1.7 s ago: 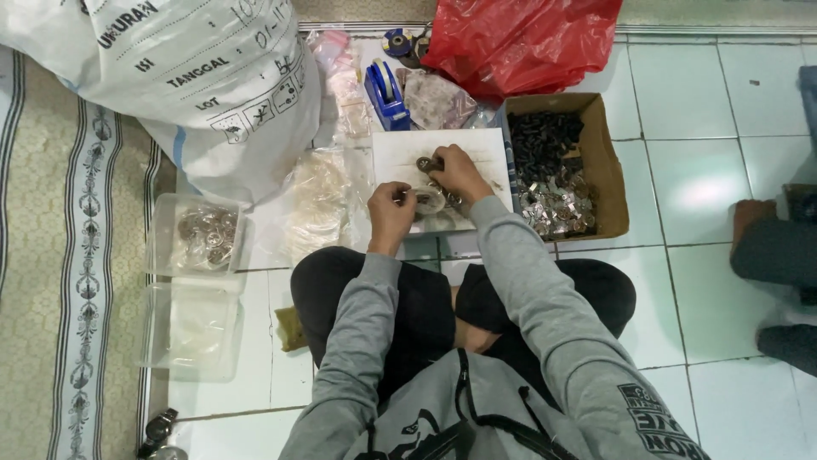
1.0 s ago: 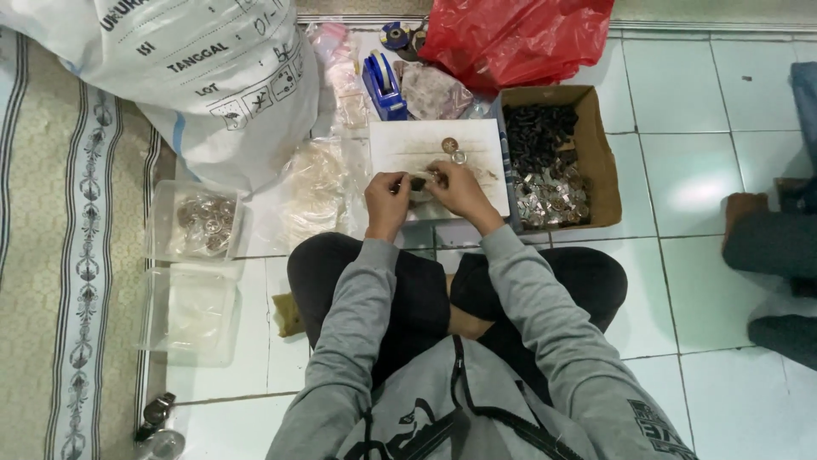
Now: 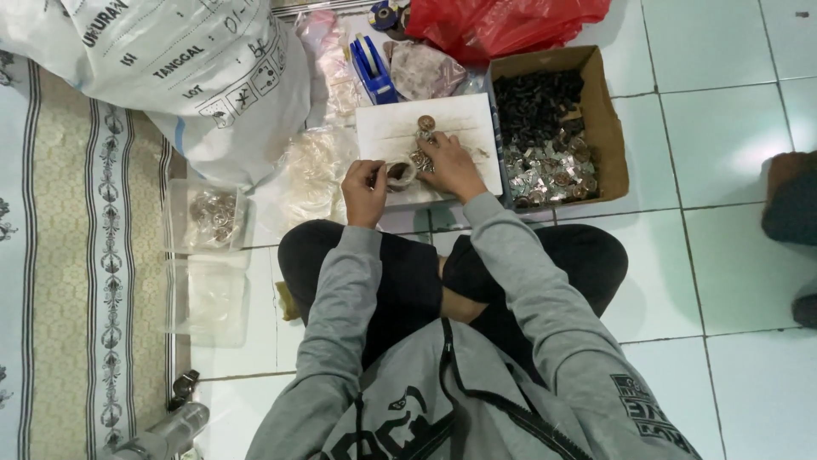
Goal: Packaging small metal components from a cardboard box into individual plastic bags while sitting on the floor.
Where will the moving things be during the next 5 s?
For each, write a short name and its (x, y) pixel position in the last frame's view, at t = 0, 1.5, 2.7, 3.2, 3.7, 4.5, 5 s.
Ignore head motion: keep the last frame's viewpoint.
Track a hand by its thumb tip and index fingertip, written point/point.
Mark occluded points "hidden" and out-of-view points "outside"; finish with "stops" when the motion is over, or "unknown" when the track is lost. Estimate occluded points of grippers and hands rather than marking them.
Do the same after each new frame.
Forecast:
bunch of silver metal rings: (423, 160) (410, 167) (425, 152) (424, 160) (385, 164) (412, 148) (399, 153)
right hand: (421, 176)/(419, 142) (420, 167)/(418, 154) (431, 171)/(440, 147) (438, 166)/(446, 152) (411, 165)/(408, 153) (434, 155)/(445, 136) (421, 164)/(421, 152)

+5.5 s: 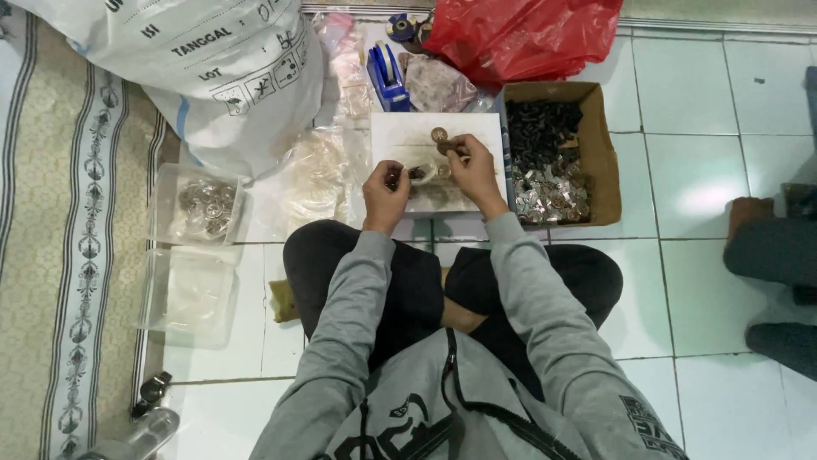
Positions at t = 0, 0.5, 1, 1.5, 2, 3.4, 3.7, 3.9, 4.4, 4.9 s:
small clear plastic bag: (421, 172) (422, 172) (422, 168) (421, 165) (420, 164) (436, 173) (438, 168) (435, 166) (443, 169) (447, 174)
bunch of silver metal rings: (448, 148) (446, 169) hidden hidden hidden hidden hidden hidden hidden hidden
left hand: (404, 174)/(401, 169) (405, 171)/(403, 167) (405, 170)/(403, 166) (403, 167)/(402, 163) (404, 164)/(401, 161) (426, 154)/(424, 148) (428, 156)/(426, 145) (429, 152)/(427, 146) (438, 150)/(432, 142) (437, 155)/(441, 147)
right hand: (449, 153)/(448, 143) (444, 177)/(445, 160) (441, 176)/(446, 163) (436, 135)/(447, 114) (428, 142)/(432, 133) (450, 163)/(447, 161) (442, 157)/(448, 150) (455, 156)/(453, 148) (462, 143)/(460, 143) (464, 152)/(463, 143)

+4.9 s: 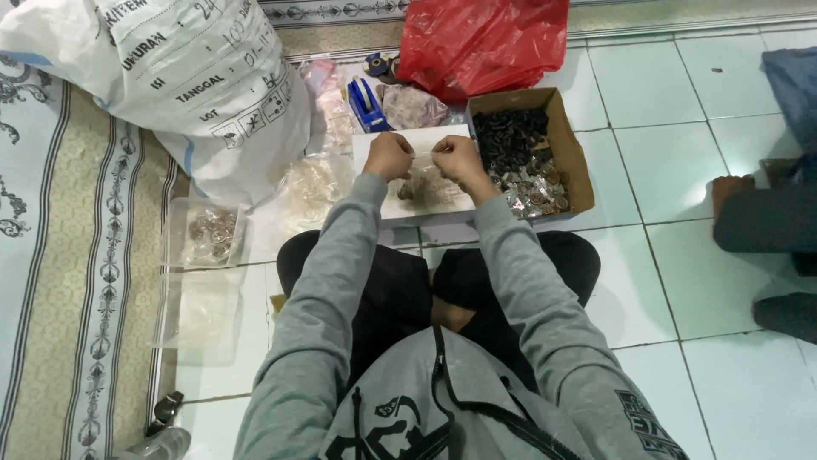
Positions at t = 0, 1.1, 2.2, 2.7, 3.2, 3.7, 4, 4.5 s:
small clear plastic bag: (420, 179) (424, 136) (422, 186) (421, 169) (420, 173) (416, 135) (428, 126) (421, 180)
left hand: (407, 161)/(410, 154) (415, 112)/(423, 109) (403, 186)/(409, 179) (408, 143)/(411, 140) (408, 145)/(413, 141) (400, 99)/(409, 101) (406, 126)/(414, 117) (410, 244)/(423, 205)
right hand: (434, 159)/(433, 151) (446, 120)/(443, 111) (435, 187)/(432, 183) (433, 150)/(434, 149) (435, 148)/(440, 144) (443, 113)/(434, 111) (448, 124)/(437, 116) (439, 232)/(431, 220)

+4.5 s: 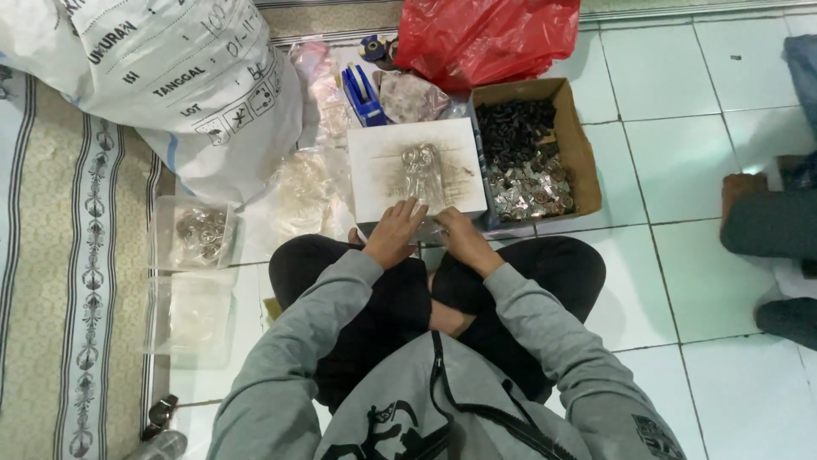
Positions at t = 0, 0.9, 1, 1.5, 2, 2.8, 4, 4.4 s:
left hand: (412, 246)/(426, 205) (422, 233)/(428, 222) (421, 231)/(426, 221) (421, 230)/(428, 217) (421, 231)/(428, 218) (417, 229)/(430, 214) (421, 213)/(421, 208) (416, 173)/(415, 179)
right hand: (443, 234)/(434, 220) (420, 175)/(422, 167) (426, 169)/(428, 157) (431, 164)/(427, 159) (422, 196)/(409, 178) (410, 195)/(412, 175) (449, 208)/(445, 202) (449, 171)/(447, 181)

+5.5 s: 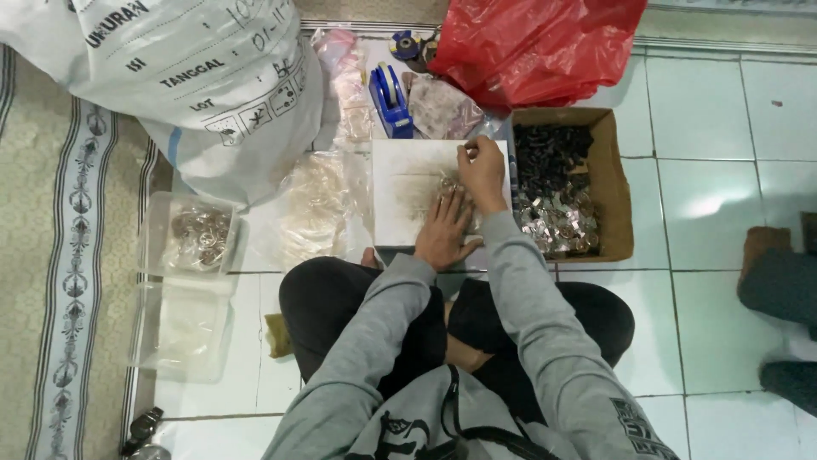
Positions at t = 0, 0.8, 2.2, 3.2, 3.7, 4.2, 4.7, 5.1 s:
small clear plastic bag: (451, 198) (434, 203) (445, 186) (456, 203) (457, 201) (459, 200) (458, 195) (445, 194)
strip of clear tape: hidden hidden (427, 99) (450, 180) (450, 183) (470, 174) hidden hidden
left hand: (483, 240)/(473, 200) (469, 237)/(467, 200) (474, 234)/(461, 191) (478, 240)/(467, 200) (480, 240)/(468, 202) (465, 235)/(462, 198) (456, 210)/(450, 201) (422, 183)/(436, 186)
right hand: (459, 150)/(467, 149) (403, 107)/(409, 111) (432, 98)/(432, 98) (452, 185)/(456, 182) (455, 191)/(458, 184) (474, 173)/(478, 171) (492, 195)/(490, 194) (474, 191)/(475, 186)

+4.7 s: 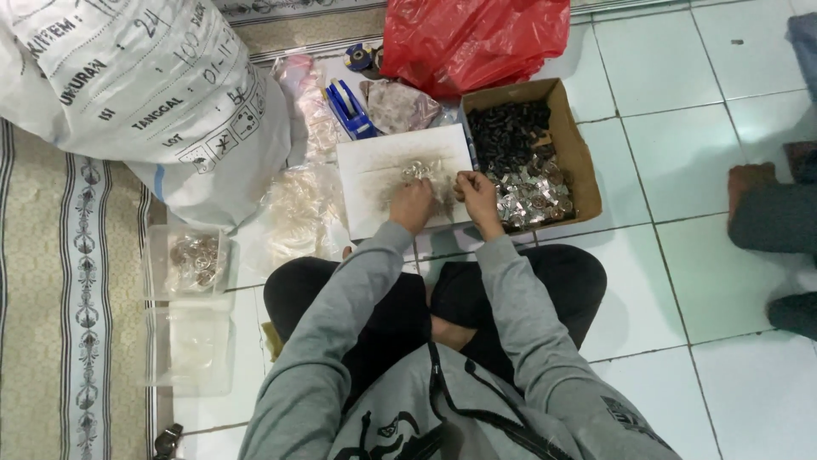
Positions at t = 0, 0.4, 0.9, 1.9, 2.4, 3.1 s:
small clear plastic bag: (428, 180) (410, 179) (408, 189) (423, 181) (424, 187) (423, 196)
left hand: (428, 195)/(421, 188) (384, 171)/(401, 173) (382, 199)/(370, 175) (414, 177)/(403, 166) (414, 179)/(410, 168) (426, 219)/(418, 184)
right hand: (460, 176)/(459, 175) (437, 172)/(440, 168) (431, 178)/(433, 173) (427, 183)/(446, 169) (427, 162)/(443, 164) (427, 198)/(427, 174)

